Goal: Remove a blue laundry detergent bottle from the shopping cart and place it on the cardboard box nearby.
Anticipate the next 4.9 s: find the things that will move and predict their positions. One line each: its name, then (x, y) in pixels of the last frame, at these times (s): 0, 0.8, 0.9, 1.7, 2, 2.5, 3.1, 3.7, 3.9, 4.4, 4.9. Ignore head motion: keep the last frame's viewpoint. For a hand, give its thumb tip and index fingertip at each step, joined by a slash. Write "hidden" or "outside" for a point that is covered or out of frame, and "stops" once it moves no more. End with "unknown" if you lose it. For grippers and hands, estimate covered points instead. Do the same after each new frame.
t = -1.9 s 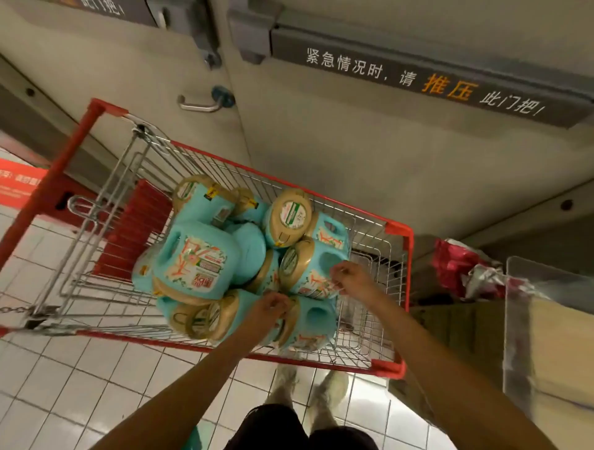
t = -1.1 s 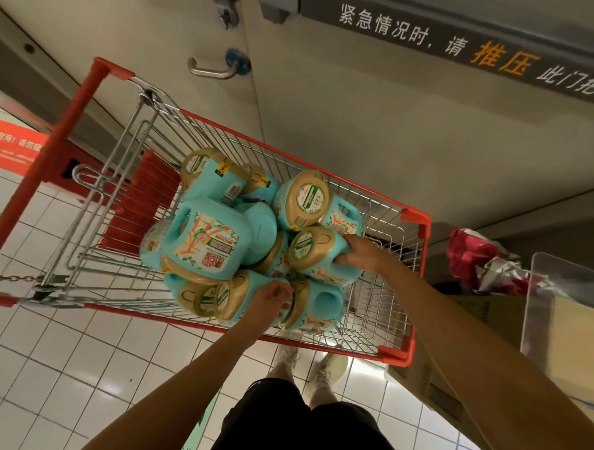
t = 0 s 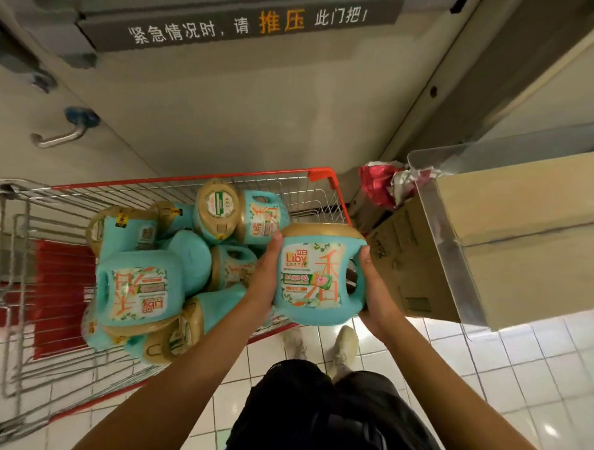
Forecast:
blue detergent bottle with gold lid: (320, 274) outside outside outside outside outside outside outside outside outside outside
left hand: (280, 236)/(298, 243) outside/(589, 367) outside outside outside outside outside outside outside outside outside
right hand: (366, 248)/(334, 253) outside outside outside outside outside outside outside outside outside outside

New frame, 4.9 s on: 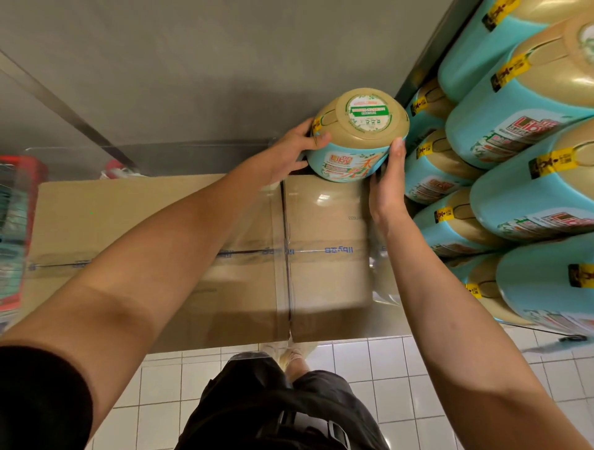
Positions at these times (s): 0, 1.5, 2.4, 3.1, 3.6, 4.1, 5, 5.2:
blue detergent bottle with gold lid: (356, 135) (356, 119) stops
left hand: (333, 139)/(328, 123) (254, 322)/(269, 320) outside outside outside outside outside outside
right hand: (391, 137)/(388, 130) (377, 301)/(356, 289) outside outside outside outside outside outside

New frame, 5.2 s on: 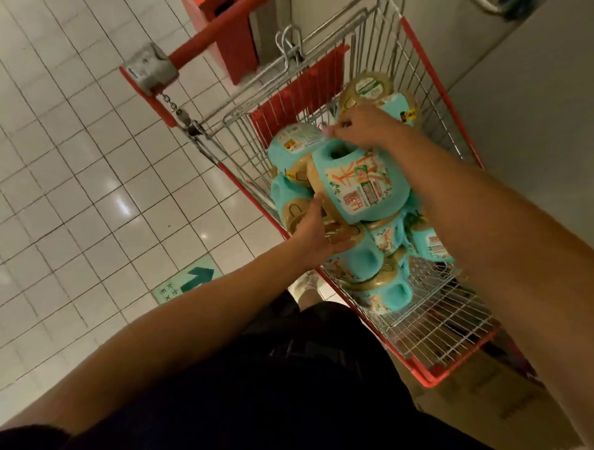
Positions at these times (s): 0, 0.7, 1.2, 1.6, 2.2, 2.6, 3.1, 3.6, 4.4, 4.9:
blue detergent bottle with gold lid: (358, 181) (374, 185) (404, 247) (401, 280) (367, 426) outside outside outside outside outside
left hand: (320, 193)/(340, 211) (329, 157)/(350, 170) (418, 179)/(431, 214) (439, 214)/(438, 252) outside outside outside outside outside outside
right hand: (320, 134)/(341, 141) (422, 148)/(392, 171) (496, 261)/(460, 245) (486, 329)/(444, 293) outside outside outside outside outside outside

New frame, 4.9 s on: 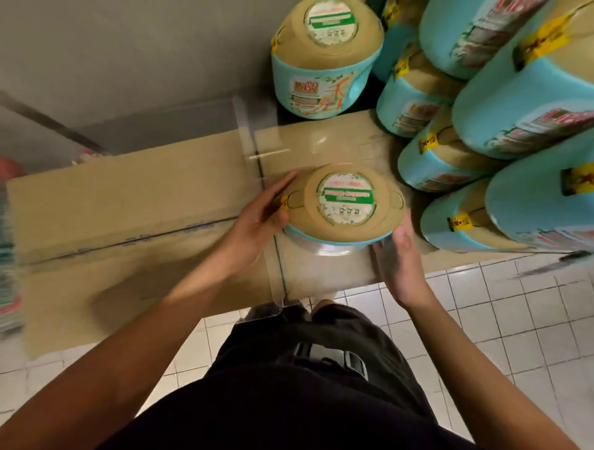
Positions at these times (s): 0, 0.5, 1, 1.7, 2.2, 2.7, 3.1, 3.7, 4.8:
blue detergent bottle with gold lid: (342, 209) (347, 153) (346, 118) (343, 117) (343, 117) hidden hidden hidden hidden
left hand: (296, 208)/(298, 180) (306, 160)/(296, 141) (309, 123)/(299, 107) (268, 164)/(280, 159) (181, 330)/(199, 315) outside outside outside outside
right hand: (383, 215)/(378, 198) (395, 158)/(380, 149) (397, 126)/(378, 117) (377, 176)/(360, 173) (285, 252)/(277, 261) (71, 402)/(88, 402) outside outside outside

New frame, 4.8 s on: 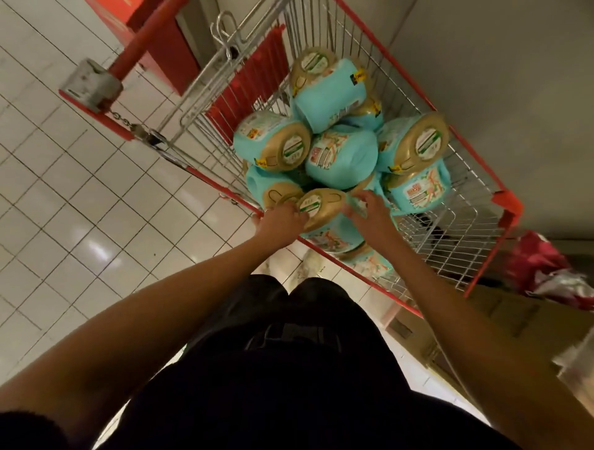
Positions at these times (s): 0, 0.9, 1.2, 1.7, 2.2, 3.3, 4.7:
blue detergent bottle with gold lid: (330, 221) (343, 217) (340, 221) (333, 230) (365, 239) (397, 402) outside
left hand: (304, 210)/(298, 214) (308, 191)/(312, 193) (308, 178)/(320, 188) (317, 181)/(333, 202) (386, 182)/(400, 211) outside outside
right hand: (340, 207)/(351, 197) (341, 204)/(353, 176) (366, 179)/(354, 187) (403, 192)/(364, 207) (463, 227)/(418, 223) outside outside

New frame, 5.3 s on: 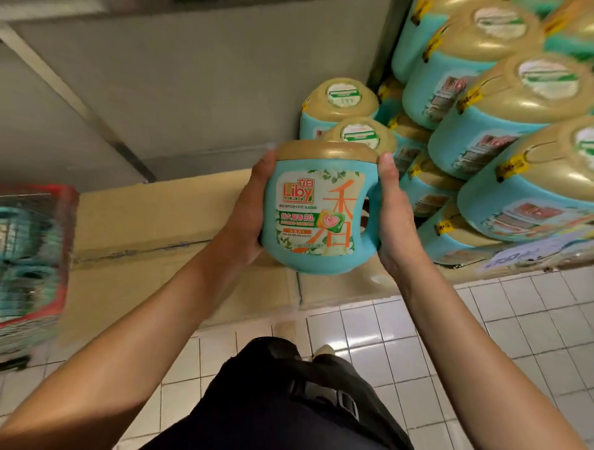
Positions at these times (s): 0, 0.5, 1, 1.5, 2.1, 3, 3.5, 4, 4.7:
blue detergent bottle with gold lid: (322, 207) (329, 93) (339, 65) (348, 65) (356, 62) (360, 61) (344, 70) stops
left hand: (270, 157)/(313, 172) (270, 25)/(321, 45) (288, 17)/(306, 17) (296, 56)/(312, 65) (339, 119)/(317, 95) (351, 114)/(324, 94) (315, 126)/(306, 109) (316, 184)/(315, 169) outside
right hand: (382, 156)/(342, 177) (400, 1)/(364, 40) (401, 8)/(382, 10) (379, 30)/(415, 31) (339, 67)/(407, 44) (338, 78)/(401, 57) (352, 121)/(381, 99) (355, 181)/(369, 157) (244, 373)/(234, 367)

